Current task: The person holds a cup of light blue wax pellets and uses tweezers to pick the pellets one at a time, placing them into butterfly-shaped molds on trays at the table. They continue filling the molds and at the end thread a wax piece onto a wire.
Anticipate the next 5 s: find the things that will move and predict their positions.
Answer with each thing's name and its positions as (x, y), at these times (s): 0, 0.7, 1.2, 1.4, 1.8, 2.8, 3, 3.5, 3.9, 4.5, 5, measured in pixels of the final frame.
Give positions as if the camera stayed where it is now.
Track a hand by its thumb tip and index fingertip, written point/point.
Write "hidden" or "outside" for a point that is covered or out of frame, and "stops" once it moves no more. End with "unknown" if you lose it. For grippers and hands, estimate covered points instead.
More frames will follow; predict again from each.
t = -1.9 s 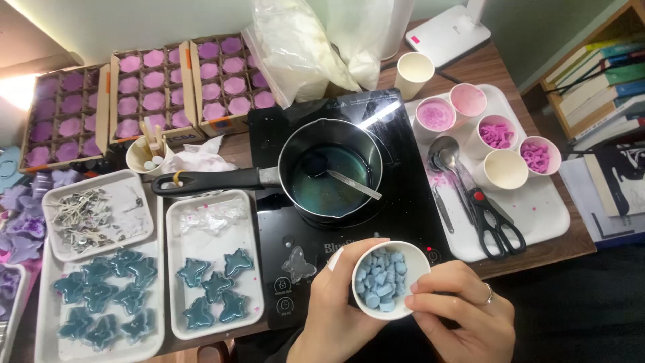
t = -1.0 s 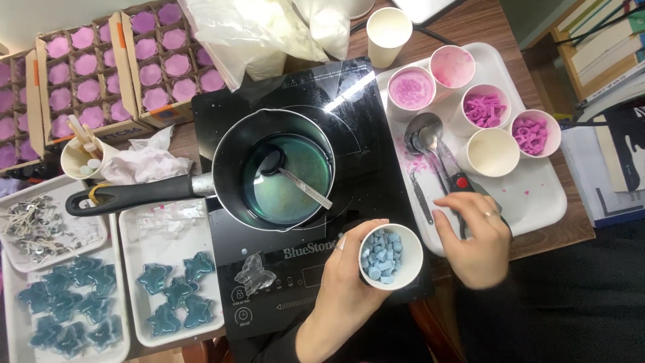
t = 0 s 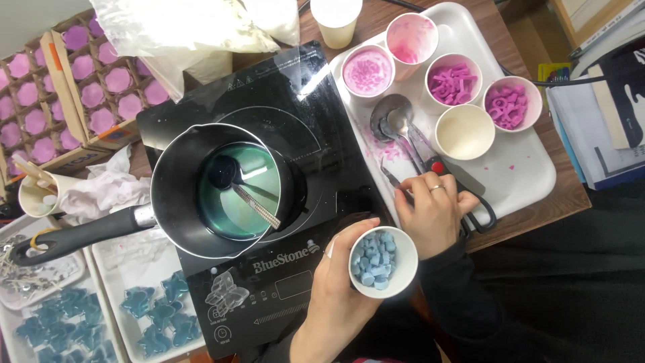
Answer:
paper cup of light blue wax pieces: (383, 262) (324, 325) outside outside outside outside outside outside outside outside outside
metal tweezers: (396, 183) (413, 265) (351, 317) (317, 341) outside (280, 343) (277, 340) (277, 343) (270, 340) (286, 326) (282, 332)
left hand: (391, 273)/(370, 222) (340, 330)/(305, 286) outside outside outside outside outside outside outside outside outside
right hand: (399, 193)/(405, 189) (386, 303)/(388, 285) outside outside outside outside outside outside outside outside outside

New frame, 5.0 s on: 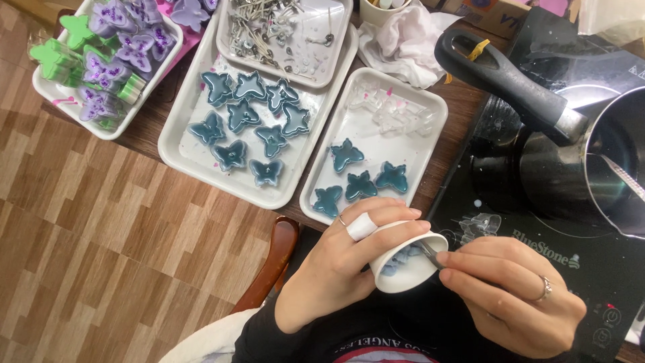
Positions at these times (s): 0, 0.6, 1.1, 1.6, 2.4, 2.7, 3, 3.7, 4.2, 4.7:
paper cup of light blue wax pieces: (408, 259) (407, 256) (407, 257) (406, 247) (416, 255) (414, 255) (417, 256) (418, 257) (423, 264) (422, 265)
metal tweezers: (433, 257) (434, 280) (450, 273) (473, 256) (482, 271) (457, 266) (451, 268) (464, 276) (453, 271) (454, 274)
left hand: (405, 256)/(424, 224) (411, 260)/(415, 213) (411, 264)/(416, 216) (400, 240)/(417, 209) (410, 255)/(425, 215) (408, 256)/(424, 215) (421, 266)/(418, 211) (421, 256)/(427, 217) (423, 263)/(436, 226) (423, 265)/(433, 227)
right hand: (442, 285)/(445, 271) (447, 303)/(452, 302) (459, 295)/(466, 284) (476, 258)/(483, 242) (494, 272)/(503, 260) (462, 274)/(476, 265) (463, 297)/(467, 292) (466, 279)/(486, 269) (451, 274)/(470, 263) (456, 282)/(476, 273)

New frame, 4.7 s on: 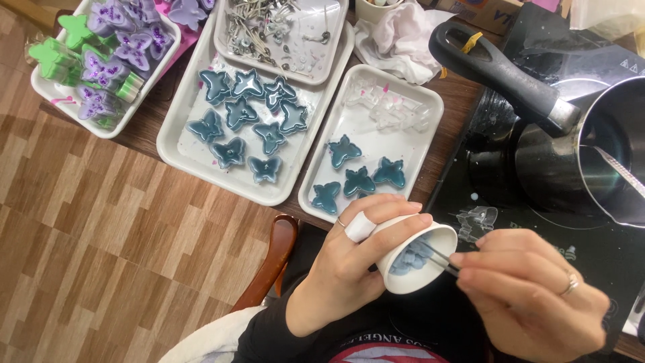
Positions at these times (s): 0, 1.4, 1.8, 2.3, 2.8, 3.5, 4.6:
paper cup of light blue wax pieces: (416, 256) (416, 236) (415, 233) (396, 233) (254, 210) (192, 197) (192, 198)
metal tweezers: (448, 264) (476, 253) (463, 247) (425, 251) (322, 206) (279, 171) (275, 171)
small light blue wax piece: hidden hidden hidden hidden (293, 196) (258, 169) (254, 169)
left hand: (418, 256)/(426, 217) (418, 235)/(418, 196) (421, 228)/(413, 198) (399, 245)/(387, 191) (278, 226)/(248, 178) (220, 200)/(177, 168) (220, 198)/(177, 169)
right hand: (450, 272)/(469, 262) (467, 247)/(479, 229) (445, 242)/(460, 228) (430, 259)/(447, 264) (339, 215)/(330, 207) (288, 178)/(271, 174) (287, 178)/(271, 174)

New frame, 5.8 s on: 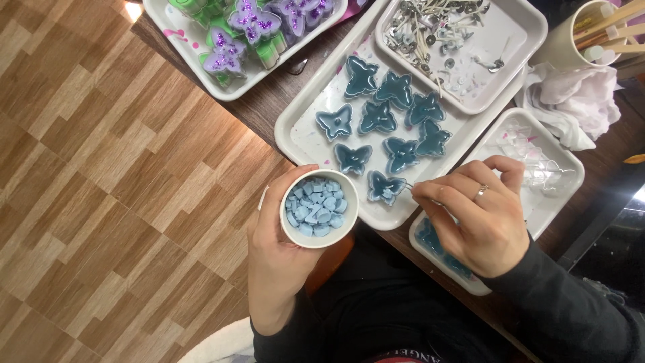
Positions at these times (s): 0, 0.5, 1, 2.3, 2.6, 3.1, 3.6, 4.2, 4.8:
paper cup of light blue wax pieces: (319, 208) (320, 208) (322, 208) (412, 268) (414, 270) (421, 278) (420, 298) (416, 301) (417, 312)
metal tweezers: (412, 189) (414, 193) (411, 192) (428, 262) (444, 271) (452, 271) (433, 284) (437, 300) (440, 293)
left hand: (348, 219)/(314, 169) (350, 218)/(314, 168) (350, 222)/(319, 170) (412, 273)/(420, 229) (416, 276)/(422, 230) (426, 281)/(430, 238) (422, 314)/(435, 259) (417, 322)/(432, 258) (413, 333)/(429, 259)
right hand: (419, 198)/(419, 190) (415, 197)/(413, 192) (421, 205)/(420, 199) (451, 289)/(447, 286) (462, 281)/(476, 275) (460, 280)/(472, 269) (455, 327)/(453, 320) (461, 332)/(461, 320) (470, 324)/(475, 304)

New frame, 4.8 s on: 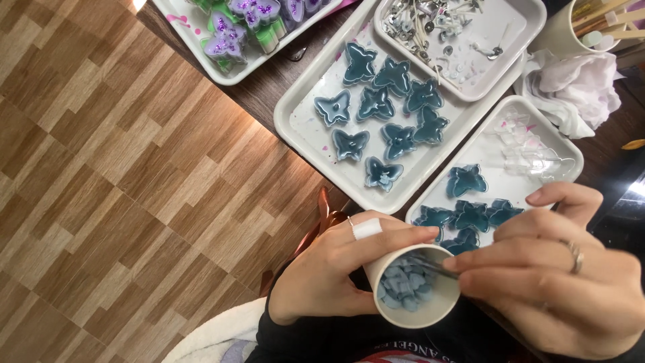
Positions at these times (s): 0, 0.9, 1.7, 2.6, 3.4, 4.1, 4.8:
paper cup of light blue wax pieces: (415, 285) (411, 260) (411, 237) (310, 191) (314, 190) stops
metal tweezers: (438, 267) (497, 256) (457, 248) (398, 180) (391, 179) stops
left hand: (411, 308)/(427, 232) (413, 273)/(417, 215) (412, 257)/(408, 184) (345, 209)/(291, 148) (350, 211)/(295, 147) stops
right hand: (468, 297)/(473, 276) (492, 256)/(506, 242) (470, 274)/(480, 258) (404, 184)/(401, 180) (399, 178)/(389, 176) stops

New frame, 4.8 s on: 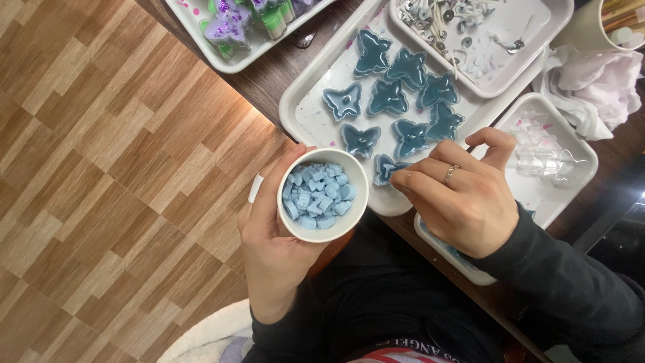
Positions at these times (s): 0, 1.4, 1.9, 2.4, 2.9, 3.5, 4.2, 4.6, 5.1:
paper cup of light blue wax pieces: (322, 195) (327, 196) (445, 250) outside outside outside outside outside outside
metal tweezers: (400, 178) (423, 184) (523, 286) outside outside outside outside outside outside
left hand: (360, 219)/(303, 148) (361, 220)/(308, 148) (460, 277)/(445, 207) outside outside outside outside outside outside
right hand: (409, 183)/(400, 181) (424, 186)/(423, 185) (539, 293)/(568, 301) outside outside outside outside outside outside

